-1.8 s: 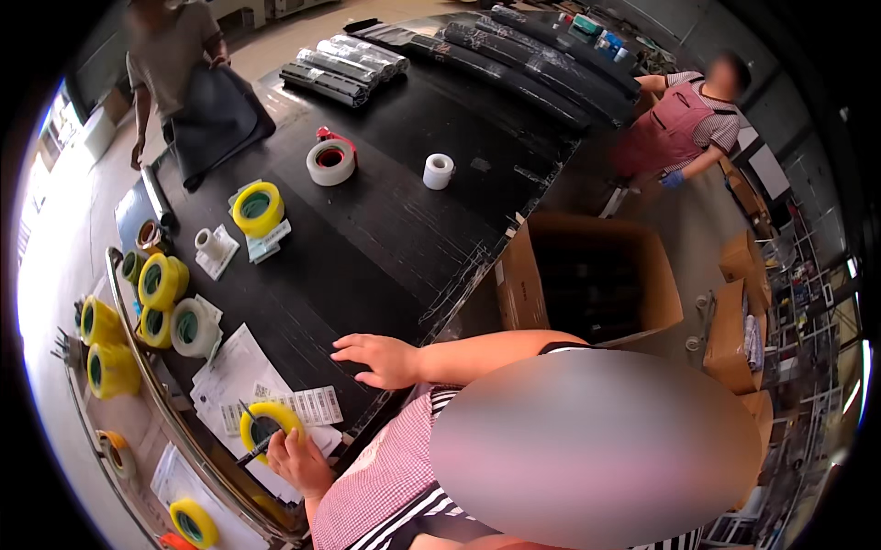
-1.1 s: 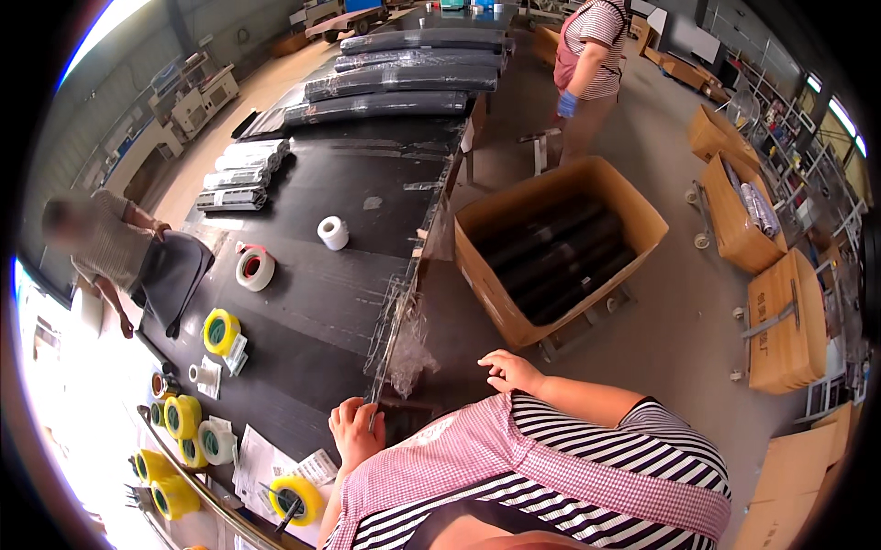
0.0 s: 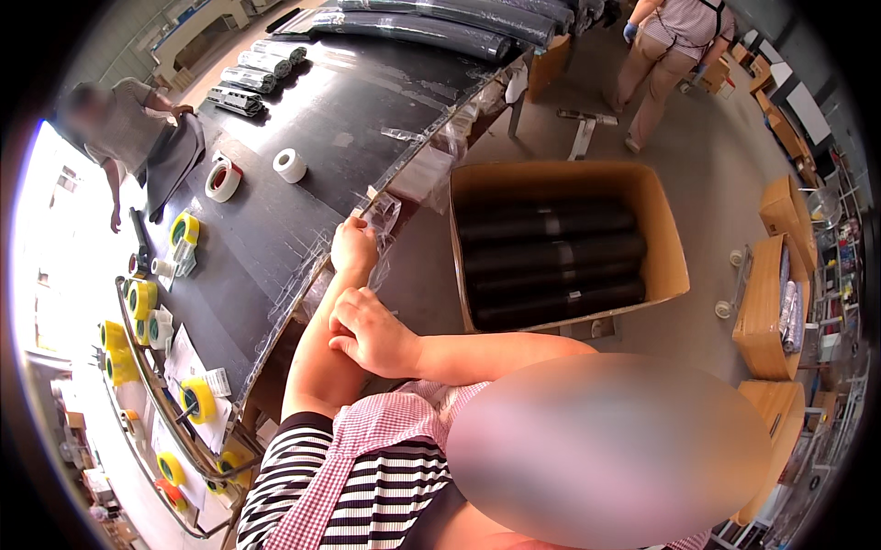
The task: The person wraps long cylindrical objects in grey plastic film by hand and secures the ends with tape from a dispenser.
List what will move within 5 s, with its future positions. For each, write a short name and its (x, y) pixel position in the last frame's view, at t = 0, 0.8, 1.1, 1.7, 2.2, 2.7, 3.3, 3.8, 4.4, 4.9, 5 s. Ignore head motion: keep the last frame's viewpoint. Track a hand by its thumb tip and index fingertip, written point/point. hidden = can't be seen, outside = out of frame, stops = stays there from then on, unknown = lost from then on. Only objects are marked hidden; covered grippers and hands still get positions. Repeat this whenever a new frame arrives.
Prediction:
cardboard box cart loaded with black rolls: (562, 250) (562, 250) (562, 250) (560, 253) (555, 267) (545, 310) (554, 349) (607, 421) (654, 467) (672, 448) (677, 442)
left hand: (372, 230)/(365, 226) (395, 193)/(393, 185) (440, 229)/(441, 221) (455, 285)/(452, 286) (452, 320)/(452, 324) (505, 217)/(509, 196) (481, 248)/(472, 255) (512, 405)/(527, 391) (457, 326)/(466, 314) (506, 289)/(509, 275) (583, 282)/(587, 270)
right hand: (336, 334)/(344, 323) (523, 319)/(532, 308) (536, 356)/(538, 366) (523, 328)/(535, 338) (529, 362)/(539, 368) (542, 419)/(553, 420) (570, 445)/(583, 452) (518, 378)/(538, 381) (608, 479)/(618, 480) (640, 480)/(658, 478) (648, 472)/(664, 472)

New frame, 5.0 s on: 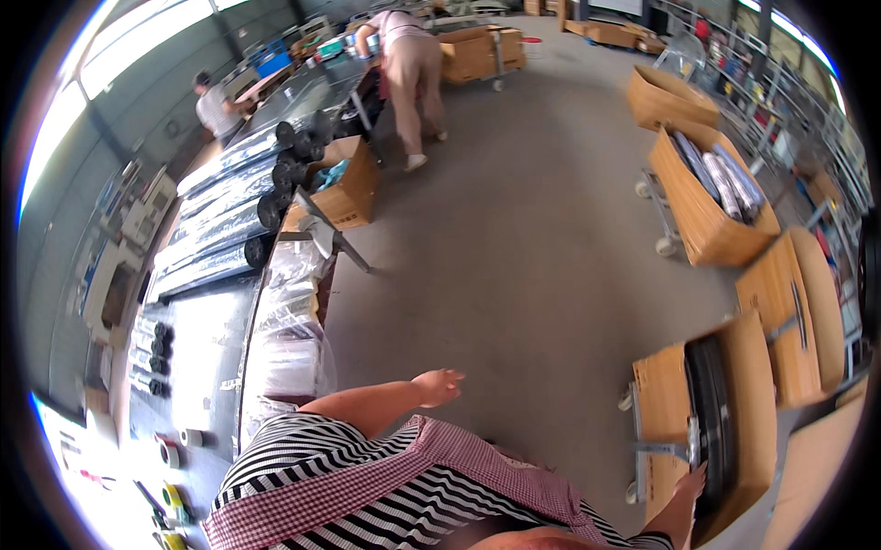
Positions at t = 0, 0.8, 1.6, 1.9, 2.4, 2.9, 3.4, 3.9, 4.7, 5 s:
left hand: (454, 398)/(458, 380) (369, 347)/(362, 339) (225, 258)/(217, 269) (211, 261)/(207, 272) unknown
right hand: (688, 477)/(707, 462) (513, 249)/(522, 221) (367, 184)/(370, 164) (354, 183)/(352, 163) (383, 175)/(384, 162) (382, 186)/(384, 173) (382, 202)/(384, 188) (375, 203)/(377, 190) (440, 160)/(442, 159) (438, 149)/(440, 148)

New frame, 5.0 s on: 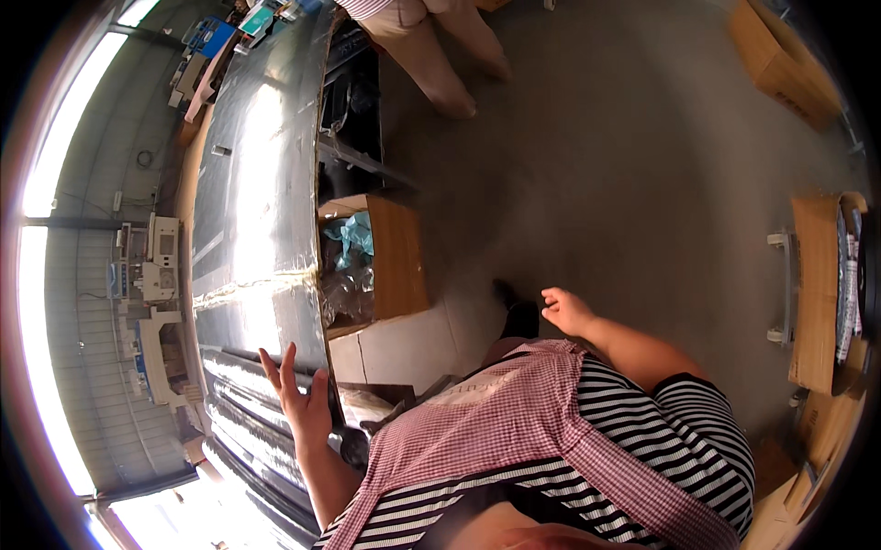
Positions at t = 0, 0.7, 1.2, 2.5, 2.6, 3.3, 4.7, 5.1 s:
stack of grey plastic sleeves: (361, 99) (361, 99) (361, 99) (378, 135) (379, 135) (387, 106) (241, 206) (215, 190)
strip of clear tape: hidden hidden hidden hidden hidden (465, 118) (317, 187) (270, 238)
left hand: (320, 374)/(293, 346) (312, 132)/(301, 127) (306, 128)/(295, 131) (303, 123)/(290, 130) (303, 123)/(291, 130) (339, 120)/(338, 111) (266, 246)/(271, 222) (272, 232)/(275, 234)
right hand: (542, 312)/(543, 293) (445, 175)/(447, 168) (388, 120)/(393, 119) (391, 144)/(393, 144) (393, 144)/(395, 145) (444, 113)/(427, 117) (261, 179)/(250, 173) (223, 172)/(216, 173)

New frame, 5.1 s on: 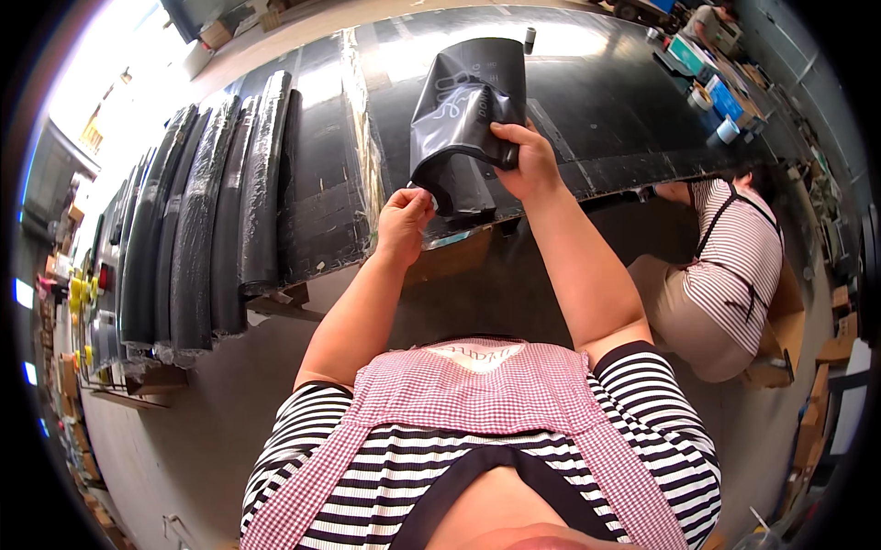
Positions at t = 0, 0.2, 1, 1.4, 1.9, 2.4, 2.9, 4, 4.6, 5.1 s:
stack of grey plastic sleeves: (468, 113) (467, 109) (444, 85) (435, 114) (413, 107) (394, 152) (398, 158) (400, 148) (375, 122) (375, 122)
single grey plastic sleeve: hidden hidden hidden hidden hidden hidden hidden (396, 153) (316, 128) (326, 259)
strip of clear tape: (417, 190) (397, 223) hidden hidden hidden hidden hidden hidden hidden hidden
left hand: (425, 191)/(422, 194) (400, 237)/(393, 245) (428, 233)/(390, 199) (415, 214)/(423, 210) (398, 163)/(405, 164) (393, 215)/(399, 218) (400, 243)/(404, 248) (393, 242)/(400, 250) (330, 174)/(370, 184) (364, 219)/(370, 218)
right hand: (496, 122)/(494, 105) (493, 110)/(488, 100) (500, 50)/(501, 48) (526, 1)/outside (371, 16)/(390, 14) (407, 175)/(417, 162) (391, 108)/(396, 112) (384, 203)/(399, 200) (363, 193)/(365, 189) (342, 504)/(342, 500)

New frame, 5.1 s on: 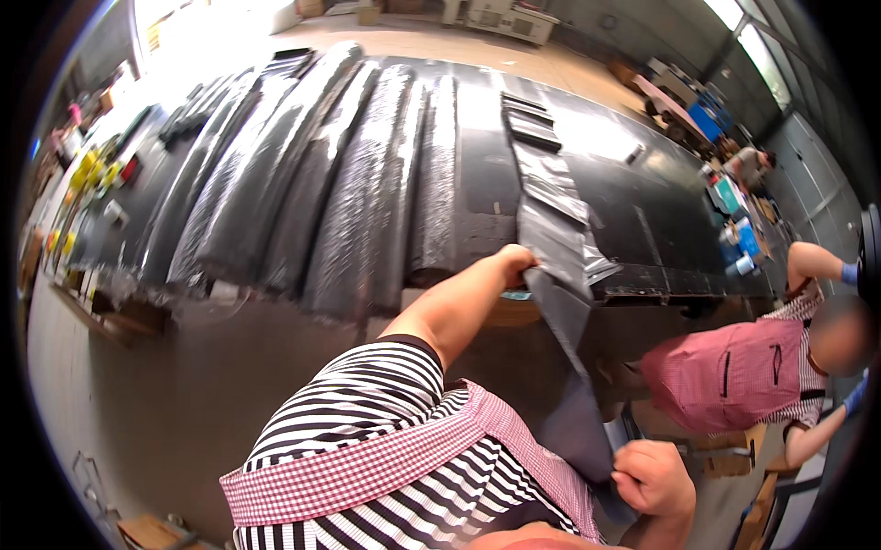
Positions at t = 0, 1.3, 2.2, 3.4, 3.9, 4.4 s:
single grey plastic sleeve: (557, 282) (76, 366) (140, 128) (176, 184) (170, 186) (168, 177)
dark roll in clear wrap with label: (273, 158) (273, 158) (273, 158) (270, 160) (213, 244) (227, 286)
left hand: (533, 257)/(534, 258) (59, 336)/(59, 328) (164, 65)/(168, 53) (149, 280)/(159, 262) (155, 285)/(162, 262) (158, 282)/(166, 260)
right hand: (612, 479)/(619, 473) (94, 413)/(95, 414) (105, 203)/(106, 198) (196, 232)/(216, 181) (124, 306)/(165, 288) (185, 357)/(174, 346)

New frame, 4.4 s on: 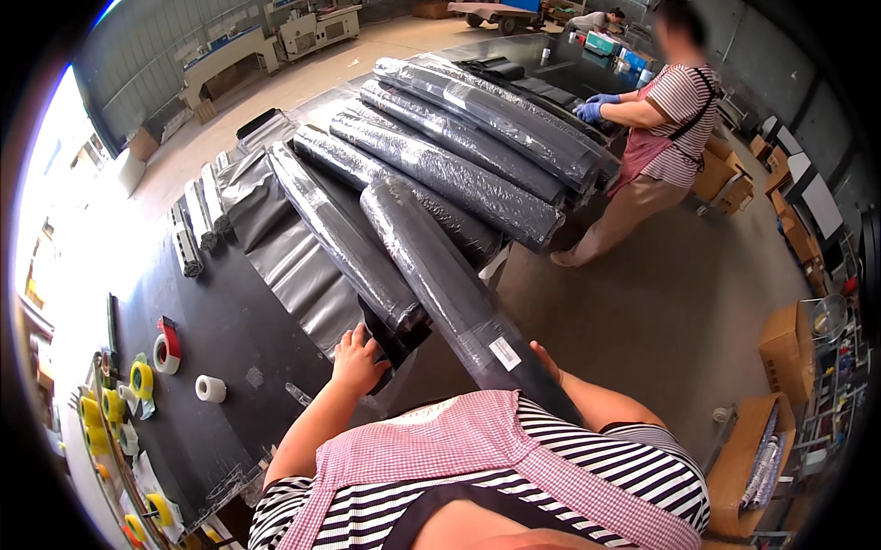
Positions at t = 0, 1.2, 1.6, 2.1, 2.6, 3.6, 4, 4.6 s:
single grey plastic sleeve: (296, 261) (313, 276) (321, 289) (304, 262) (302, 286) (280, 267) (269, 234) (261, 230)
dark roll in clear wrap with label: (454, 296) (459, 302) (466, 302) (429, 384) (436, 398) (423, 381) (392, 347) (356, 319)
left hand: (385, 367)/(376, 338) (396, 354)/(384, 316) (381, 371)/(377, 354) (344, 345)/(345, 338) (341, 326)/(347, 324) (356, 304)/(355, 305) (275, 256)/(292, 256) (255, 242)/(273, 238)
right hand: (533, 339)/(505, 357) (547, 358)/(514, 378) (556, 362)/(508, 389) (543, 424)/(503, 411) (553, 472)/(529, 436) (504, 454)/(486, 417) (466, 429)/(450, 385) (357, 358)/(364, 294)

